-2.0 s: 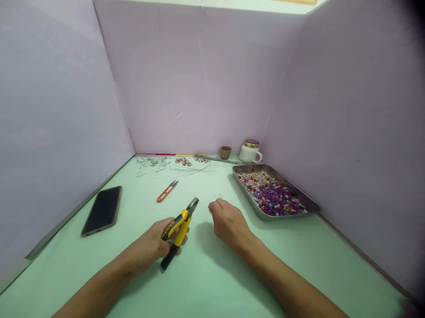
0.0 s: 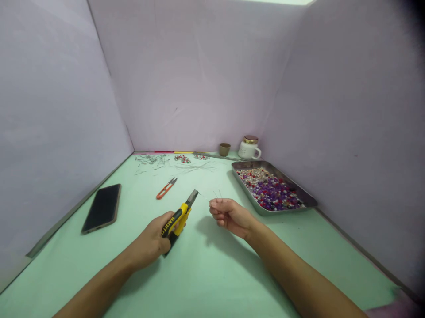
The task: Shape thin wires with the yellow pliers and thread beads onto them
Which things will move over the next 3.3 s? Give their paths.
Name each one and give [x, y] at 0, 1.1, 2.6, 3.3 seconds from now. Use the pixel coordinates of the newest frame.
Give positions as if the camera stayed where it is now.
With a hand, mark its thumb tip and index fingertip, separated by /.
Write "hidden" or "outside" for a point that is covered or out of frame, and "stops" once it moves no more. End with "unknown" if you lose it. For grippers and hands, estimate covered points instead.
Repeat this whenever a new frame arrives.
yellow and black pliers: [181, 216] [178, 214] [175, 214] [171, 219]
short thin wire: [208, 201] [209, 195] [202, 209] [202, 209]
left hand: [169, 245]/[181, 230] [166, 238]/[178, 228] [172, 227]/[178, 216] [181, 195]/[180, 192]
right hand: [211, 207]/[216, 208] [213, 204]/[217, 205] [206, 145]/[204, 149] [203, 173]/[207, 176]

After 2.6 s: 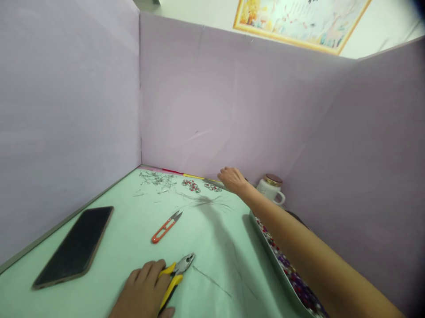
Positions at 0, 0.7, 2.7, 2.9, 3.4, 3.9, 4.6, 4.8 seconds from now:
yellow and black pliers: [173, 277] outside outside outside outside outside [183, 307] outside
long thin wire: hidden [220, 255] [237, 276] [219, 303] [206, 299] [224, 313] [234, 284] [237, 284]
left hand: [165, 306]/[175, 280] [197, 283]/[193, 266] unknown
right hand: [225, 178]/[222, 182] [233, 244]/[234, 243] [243, 276]/[243, 279] [226, 313]/[225, 316] [205, 311]/outside [216, 297]/[207, 310] [231, 280]/[224, 277] [232, 278]/[231, 283]

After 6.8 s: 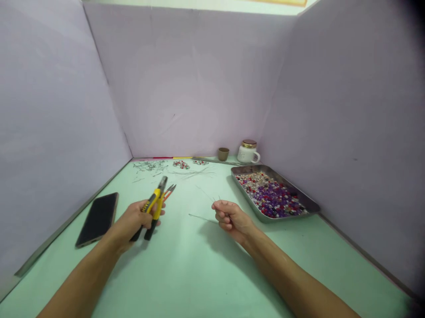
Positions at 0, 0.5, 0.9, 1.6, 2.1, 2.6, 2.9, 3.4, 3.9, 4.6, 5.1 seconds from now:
yellow and black pliers: [155, 203] [175, 219] [154, 202] [174, 216] [161, 208] [174, 223] [181, 228] [181, 229] [176, 224] [179, 230] [178, 231]
long thin wire: [214, 205] [213, 208] [211, 215] [212, 208] [211, 213] [212, 211] [210, 212] [210, 212] [207, 214] stops
left hand: [150, 225]/[155, 213] [168, 243]/[178, 231] [152, 223]/[159, 211] [161, 243]/[172, 233] [153, 229]/[163, 215] [160, 250]/[178, 234] [164, 258]/[183, 243] [164, 258]/[181, 245] [161, 252]/[170, 243] [160, 257]/[171, 247] [162, 256]/[170, 244]
right hand: [215, 205]/[216, 208] [209, 209]/[212, 213] [206, 213]/[211, 219] [213, 209]/[214, 212] [211, 214]/[213, 218] [212, 211]/[214, 213] [209, 212]/[212, 216] [209, 211]/[211, 216] [205, 216]/[205, 223] stops

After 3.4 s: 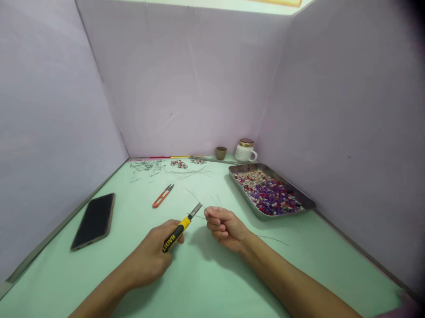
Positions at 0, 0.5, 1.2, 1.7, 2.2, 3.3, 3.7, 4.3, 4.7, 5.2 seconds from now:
yellow and black pliers: [180, 229] [175, 224] [177, 230] [176, 231] [174, 228] [141, 204] [165, 217] [160, 217] [156, 212] [171, 223]
long thin wire: [209, 211] [206, 213] [206, 214] [206, 215] [206, 214] [206, 214] [205, 214] [201, 222] [216, 198] [219, 198]
left hand: [162, 258]/[179, 245] [159, 253]/[169, 243] [159, 258]/[170, 247] [161, 256]/[168, 244] [159, 258]/[168, 244] [139, 226]/[144, 213] [156, 244]/[166, 229] [151, 241]/[164, 229] [155, 233]/[161, 222] [165, 249]/[170, 235]
right hand: [208, 210]/[209, 215] [203, 215]/[203, 222] [201, 215]/[203, 221] [202, 217]/[206, 222] [202, 216]/[205, 220] [204, 213]/[205, 219] [203, 215]/[204, 220] [199, 222]/[200, 228] [213, 199]/[212, 203] [221, 193]/[223, 195]

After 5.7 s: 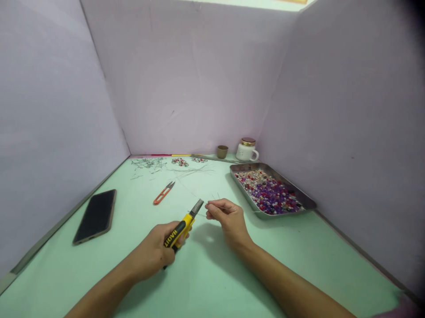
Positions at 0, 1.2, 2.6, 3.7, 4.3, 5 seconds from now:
yellow and black pliers: [183, 227] [178, 227] [175, 222] [177, 221] [178, 226] [177, 224]
long thin wire: [209, 207] [202, 213] [203, 215] [207, 209] [208, 210] [207, 213]
left hand: [170, 258]/[178, 244] [164, 250]/[172, 241] [164, 246]/[173, 237] [167, 245]/[177, 236] [163, 252]/[170, 243] [161, 246]/[171, 240]
right hand: [208, 206]/[208, 205] [199, 214]/[200, 219] [200, 213]/[202, 226] [206, 209]/[205, 215] [206, 211]/[208, 215] [204, 213]/[209, 219]

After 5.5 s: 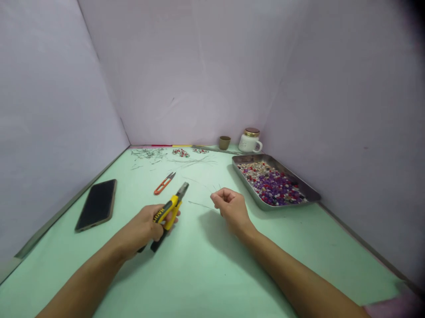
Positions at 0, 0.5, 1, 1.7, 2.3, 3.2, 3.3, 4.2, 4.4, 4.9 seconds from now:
yellow and black pliers: [170, 209] [179, 220] [181, 221] [173, 209] [177, 219] [170, 211] [146, 192] [176, 217] [177, 219] [133, 189]
long thin wire: [214, 195] [209, 202] [210, 201] [208, 202] [205, 203] [207, 204] [208, 206] [222, 219] [222, 220] [225, 227]
left hand: [159, 235]/[167, 221] [164, 247]/[172, 232] [167, 249]/[174, 235] [164, 232]/[175, 221] [161, 244]/[173, 234] [156, 228]/[168, 217] [147, 214]/[156, 202] [159, 246]/[169, 233] [160, 245]/[171, 234] [140, 209]/[145, 197]
right hand: [212, 196]/[215, 203] [214, 203]/[211, 212] [214, 203]/[212, 211] [206, 202]/[209, 208] [203, 203]/[204, 211] [204, 203]/[207, 209] [203, 204]/[207, 209] [203, 201]/[208, 206] [202, 203]/[207, 207] [203, 205]/[207, 209]

